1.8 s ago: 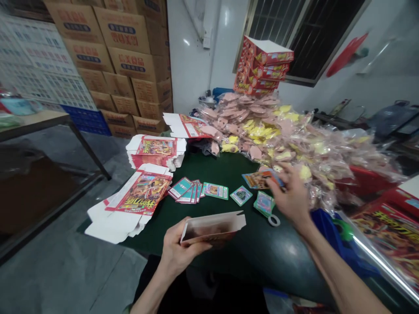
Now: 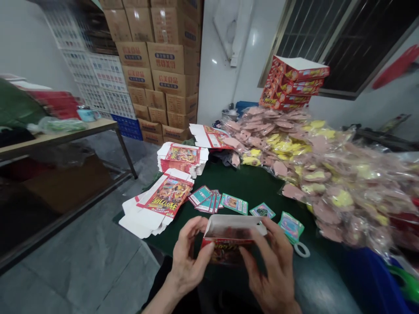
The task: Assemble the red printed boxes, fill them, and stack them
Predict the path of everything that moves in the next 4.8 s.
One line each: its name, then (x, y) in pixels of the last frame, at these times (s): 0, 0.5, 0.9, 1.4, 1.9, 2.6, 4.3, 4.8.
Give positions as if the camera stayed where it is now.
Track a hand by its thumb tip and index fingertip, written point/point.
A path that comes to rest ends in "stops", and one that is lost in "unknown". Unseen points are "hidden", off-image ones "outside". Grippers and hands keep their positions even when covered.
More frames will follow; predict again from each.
left hand: (209, 245)/(199, 219) (211, 240)/(218, 224) (209, 232)/(218, 230) (206, 226)/(209, 231) (220, 237)/(219, 226) (211, 235)/(221, 230) unknown
right hand: (248, 245)/(249, 232) (250, 247)/(255, 229) (261, 253)/(254, 246) (262, 255)/(255, 243) (255, 254)/(255, 239) (255, 247)/(251, 247) outside outside

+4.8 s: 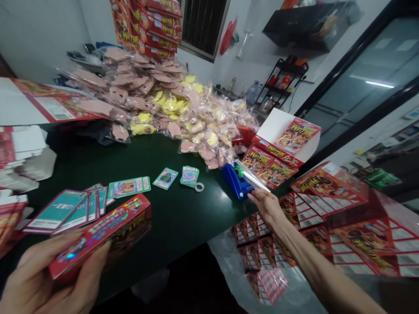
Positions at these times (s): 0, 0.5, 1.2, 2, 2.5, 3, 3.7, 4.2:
red printed box: hidden (103, 237) (114, 235) (123, 227) (156, 237) (297, 110) (297, 98) (298, 100)
right hand: (253, 187)/(255, 191) (249, 196)/(249, 199) (120, 243)/(149, 194) (112, 241)/(144, 199) (187, 250)/(183, 217) (304, 111)/(335, 92) (308, 100)/(319, 86) (311, 100)/(319, 87)

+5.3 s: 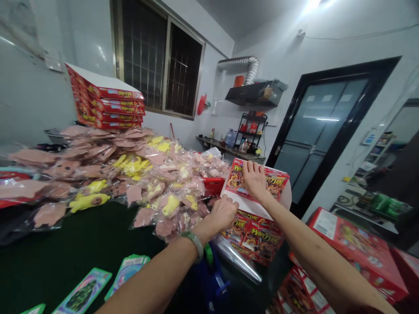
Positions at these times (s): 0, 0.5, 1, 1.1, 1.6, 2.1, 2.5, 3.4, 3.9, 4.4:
red printed box: (242, 178) (236, 190) stops
left hand: (238, 218)/(236, 209) (167, 289)/(185, 245) unknown
right hand: (245, 177)/(244, 162) (245, 177)/(243, 171) unknown

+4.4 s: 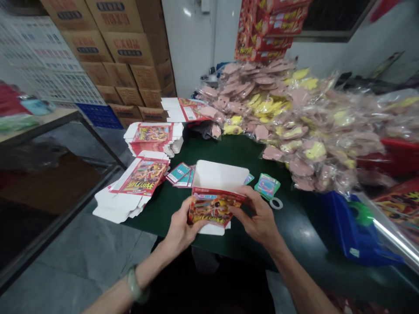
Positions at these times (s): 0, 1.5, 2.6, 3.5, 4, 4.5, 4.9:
red printed box: (217, 202) (208, 210) (211, 209) (205, 205) (198, 205) (201, 209) (203, 213)
left hand: (208, 218)/(199, 197) (184, 211)/(192, 206) (203, 217)/(205, 209) (205, 208)/(196, 188) (199, 203)/(190, 187) unknown
right hand: (234, 207)/(235, 191) (236, 220)/(234, 209) (232, 224)/(231, 204) (382, 232)/(377, 234) (403, 250)/(392, 245) (386, 262)/(383, 265) (256, 242)/(263, 227)

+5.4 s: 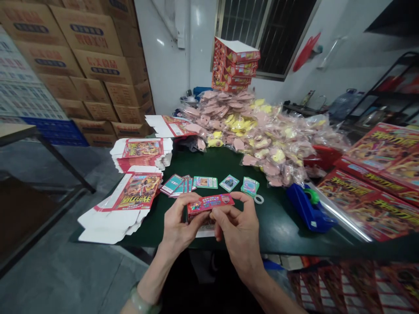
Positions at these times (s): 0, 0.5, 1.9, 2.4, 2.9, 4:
red printed box: (209, 211) (210, 211) hidden hidden (201, 192) (213, 223)
pink toy in clear bag: hidden hidden hidden (191, 131) (222, 135) hidden
left hand: (206, 213)/(199, 203) (205, 213)/(216, 206) unknown
right hand: (215, 208)/(229, 198) (213, 209)/(229, 198) (213, 156)/(209, 156) (188, 130)/(190, 127) (226, 127)/(227, 125) (191, 183)/(177, 182)

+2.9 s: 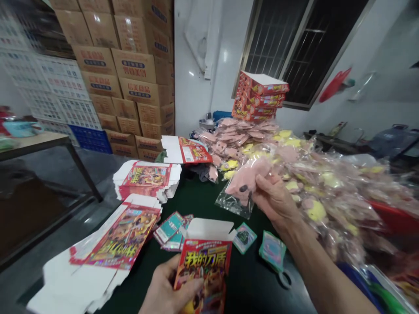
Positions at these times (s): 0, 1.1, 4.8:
red printed box: (204, 270) outside outside
left hand: (207, 284)/(205, 268) outside/(218, 313) outside
right hand: (252, 177)/(251, 171) (186, 303)/(161, 292) (281, 256)/(282, 266)

